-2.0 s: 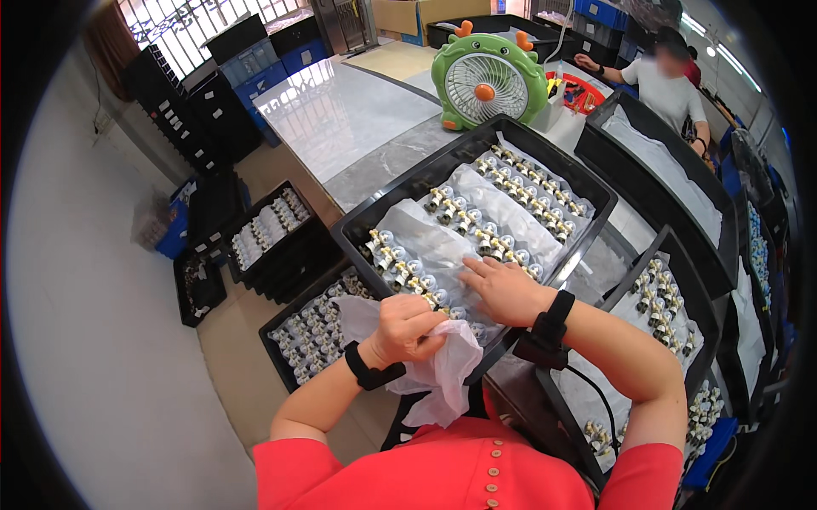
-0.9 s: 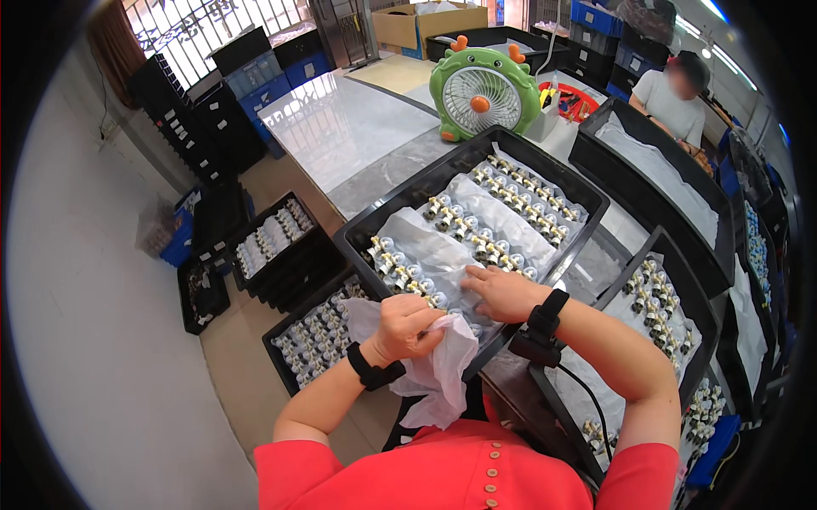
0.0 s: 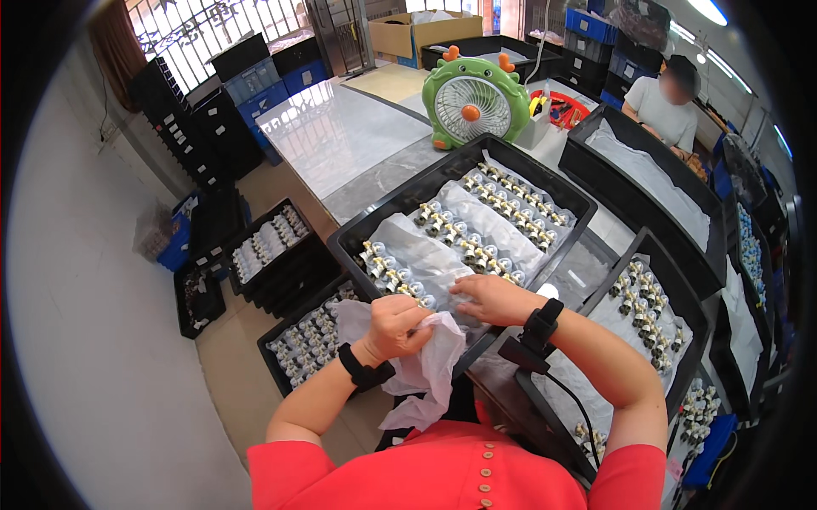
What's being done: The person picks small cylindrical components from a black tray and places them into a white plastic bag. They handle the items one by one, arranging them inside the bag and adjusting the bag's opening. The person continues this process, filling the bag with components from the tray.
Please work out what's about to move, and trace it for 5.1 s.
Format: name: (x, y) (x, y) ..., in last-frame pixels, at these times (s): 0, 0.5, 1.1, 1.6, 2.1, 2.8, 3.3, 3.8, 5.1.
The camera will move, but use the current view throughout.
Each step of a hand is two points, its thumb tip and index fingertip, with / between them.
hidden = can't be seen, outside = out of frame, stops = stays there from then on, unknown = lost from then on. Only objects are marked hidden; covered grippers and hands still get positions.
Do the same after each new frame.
white plastic bag: (423, 367) (429, 366) (437, 390) (419, 335) (409, 315) (419, 315) (407, 315) (412, 341) (458, 463)
left hand: (428, 322)/(428, 318) (433, 322)/(433, 317) (429, 366)/(430, 358) (445, 241)/(434, 241) (421, 167)/(411, 176) (424, 184)/(420, 184) (395, 185)/(393, 181) (413, 230)/(417, 228) (360, 442)/(359, 444)
right hand: (462, 310)/(454, 292) (503, 297)/(495, 284) (495, 311)/(490, 300) (471, 335)/(463, 299) (513, 291)/(508, 287) (535, 297)/(532, 290) (523, 305)/(529, 296) (516, 309)/(516, 303) (552, 473)/(548, 462)

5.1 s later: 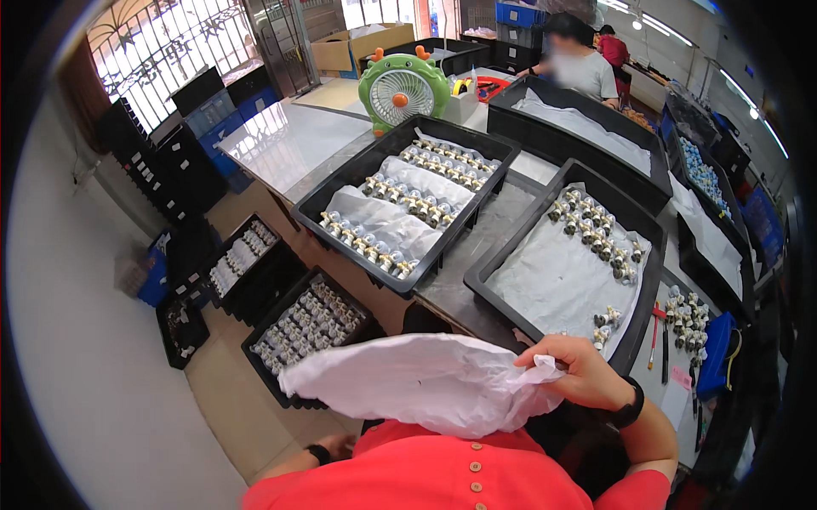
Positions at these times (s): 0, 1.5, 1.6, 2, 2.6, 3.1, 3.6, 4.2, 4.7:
white plastic bag: (428, 380) (449, 374) (451, 374) (429, 374) (432, 367) (432, 339) (452, 322) (472, 304) (474, 302)
left hand: (353, 430)/(354, 434) (365, 355)/(371, 354) (364, 351)/(369, 351) (350, 335)/(361, 330) (372, 367)/(376, 331) (443, 304)/(466, 278) (451, 159)/(458, 155) (487, 173)/(485, 171) (494, 172)/(491, 172)
right hand: (531, 375)/(521, 363) (537, 354)/(525, 342) (537, 356)/(526, 343) (511, 357)/(501, 347) (489, 342)/(479, 333) (470, 299)/(461, 288) (501, 310)/(487, 300) (509, 303)/(496, 294) (511, 303)/(496, 294)

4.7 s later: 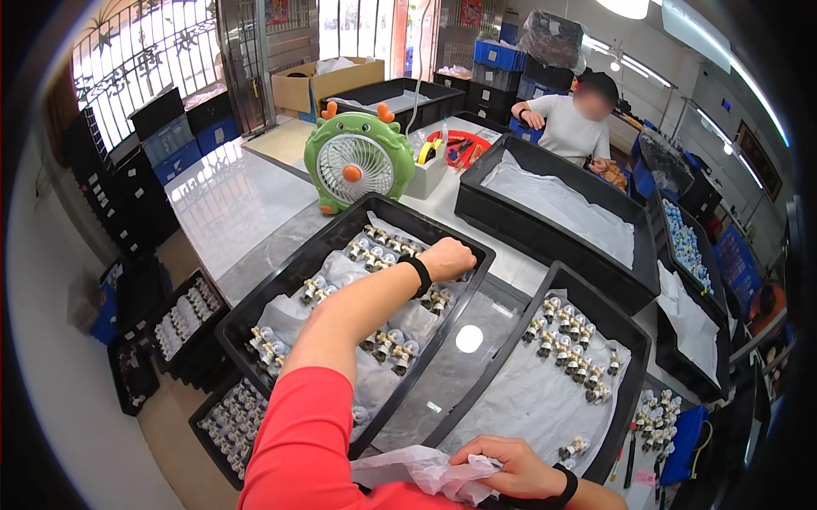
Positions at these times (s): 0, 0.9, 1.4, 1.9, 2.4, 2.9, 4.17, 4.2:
left hand: (461, 266)/(458, 265) (458, 264)/(458, 260) (460, 261)/(464, 259) (463, 265)/(469, 255) (450, 268)/(463, 254) (471, 254)/(472, 252) (432, 248)/(432, 245) (432, 245)/(431, 242)
right hand: (470, 472)/(454, 462) (466, 474)/(451, 462) (466, 476)/(450, 463) (466, 472)/(451, 460) (473, 454)/(461, 437) stops

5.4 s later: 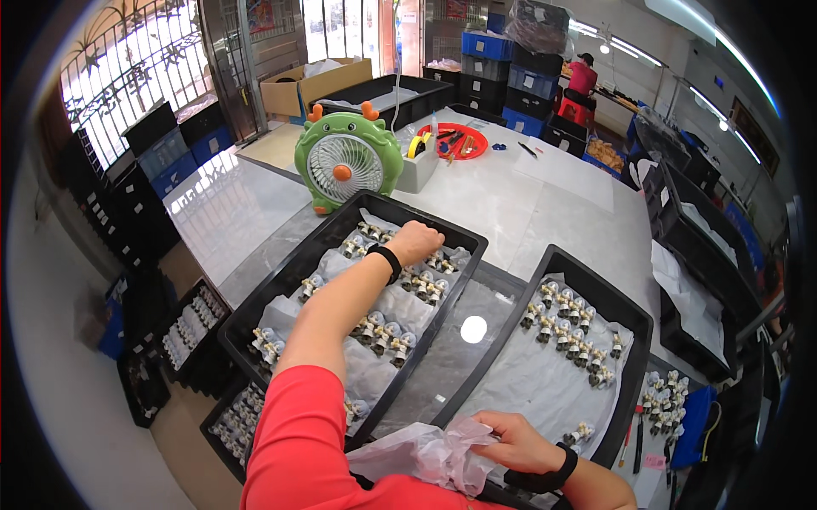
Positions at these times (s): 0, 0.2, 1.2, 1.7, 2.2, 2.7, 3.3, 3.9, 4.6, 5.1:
white plastic bag: (425, 454) (423, 454) (418, 456) (414, 451) (391, 457) (367, 425) (352, 424) (344, 373) (344, 361) (360, 348)
left hand: (429, 247)/(428, 243) (426, 243)/(425, 238) (448, 285)/(453, 278) (416, 425)/(431, 359) (404, 417)/(411, 380) (305, 348)/(312, 337) (308, 331)/(313, 324) (306, 261)/(306, 263) (309, 262)/(309, 245) (331, 236)/(321, 248)
right hand: (468, 448)/(457, 432) (467, 448)/(456, 431) (467, 448)/(456, 434) (470, 420)/(458, 406) (457, 422)/(450, 402) (475, 410)/(469, 409) (471, 396)/(467, 399) (470, 307)/(470, 302) (457, 267)/(466, 259) (455, 280)/(461, 270)

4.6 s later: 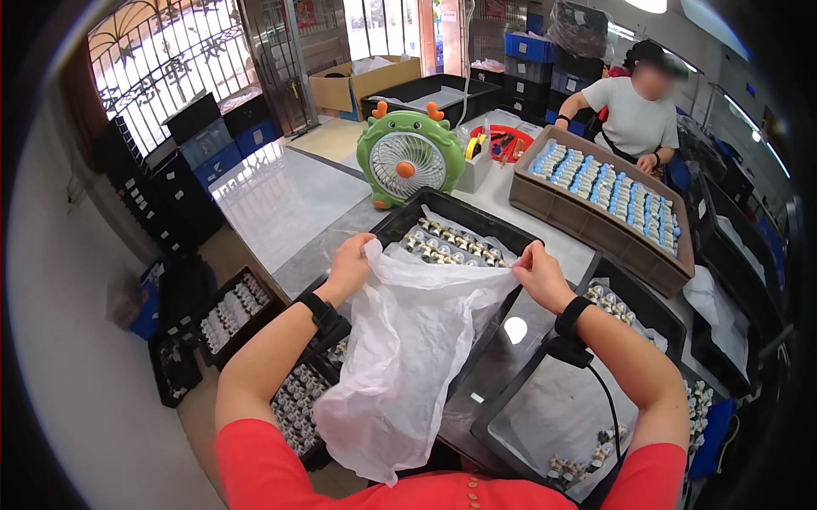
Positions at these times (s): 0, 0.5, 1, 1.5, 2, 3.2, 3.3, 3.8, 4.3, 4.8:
white plastic bag: (402, 351) (418, 339) (419, 342) (403, 343) (427, 417) (412, 446) (419, 451) (538, 329) (519, 357) (495, 400)
left hand: (374, 254)/(373, 237) (396, 230)/(385, 240) (403, 255)/(398, 235) (409, 219)/(401, 214) (404, 421)/(413, 406) (402, 406)/(396, 393) (413, 417)/(412, 390) (471, 474)/(492, 434) (465, 466)/(479, 441) (436, 448)/(446, 425)
right hand: (516, 267)/(525, 259) (512, 279)/(518, 269) (502, 300)/(512, 281) (500, 288)/(506, 265) (491, 327)/(485, 310) (410, 418)/(399, 344) (413, 431)/(395, 356) (553, 287)/(551, 268) (529, 329)/(530, 303) (485, 318)/(484, 301)

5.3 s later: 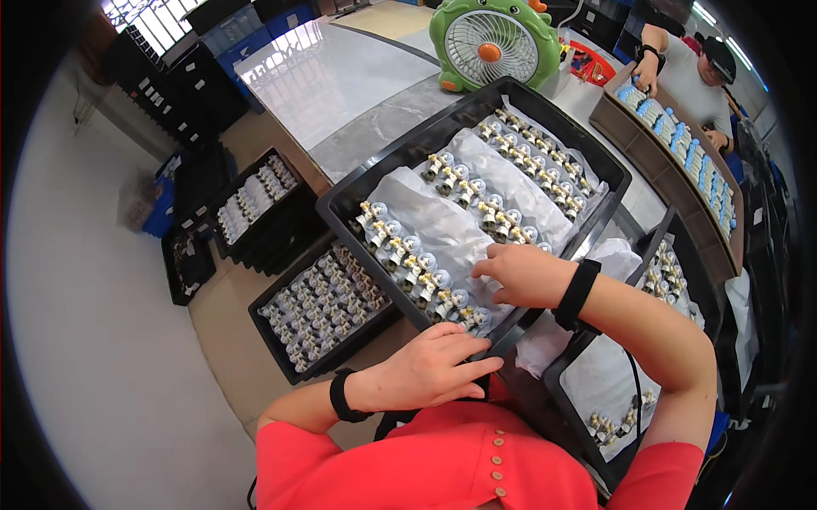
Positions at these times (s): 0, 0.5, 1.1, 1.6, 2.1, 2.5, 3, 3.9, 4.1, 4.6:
folded white liner sheet: (440, 235) (441, 229) (446, 229) (445, 227) (446, 228) (457, 243) (444, 235) (447, 235) stops
left hand: (480, 396)/(498, 361) (476, 397)/(495, 363) (476, 344)/(474, 304) unknown
right hand: (500, 295)/(481, 277) (488, 284)/(482, 281) (488, 264)/(485, 260) (485, 264)/(481, 259) (486, 267)/(483, 262) (489, 267)/(482, 263) (493, 268)/(488, 265) (494, 272)/(489, 267) (500, 270)/(492, 267) (503, 273)/(496, 269)

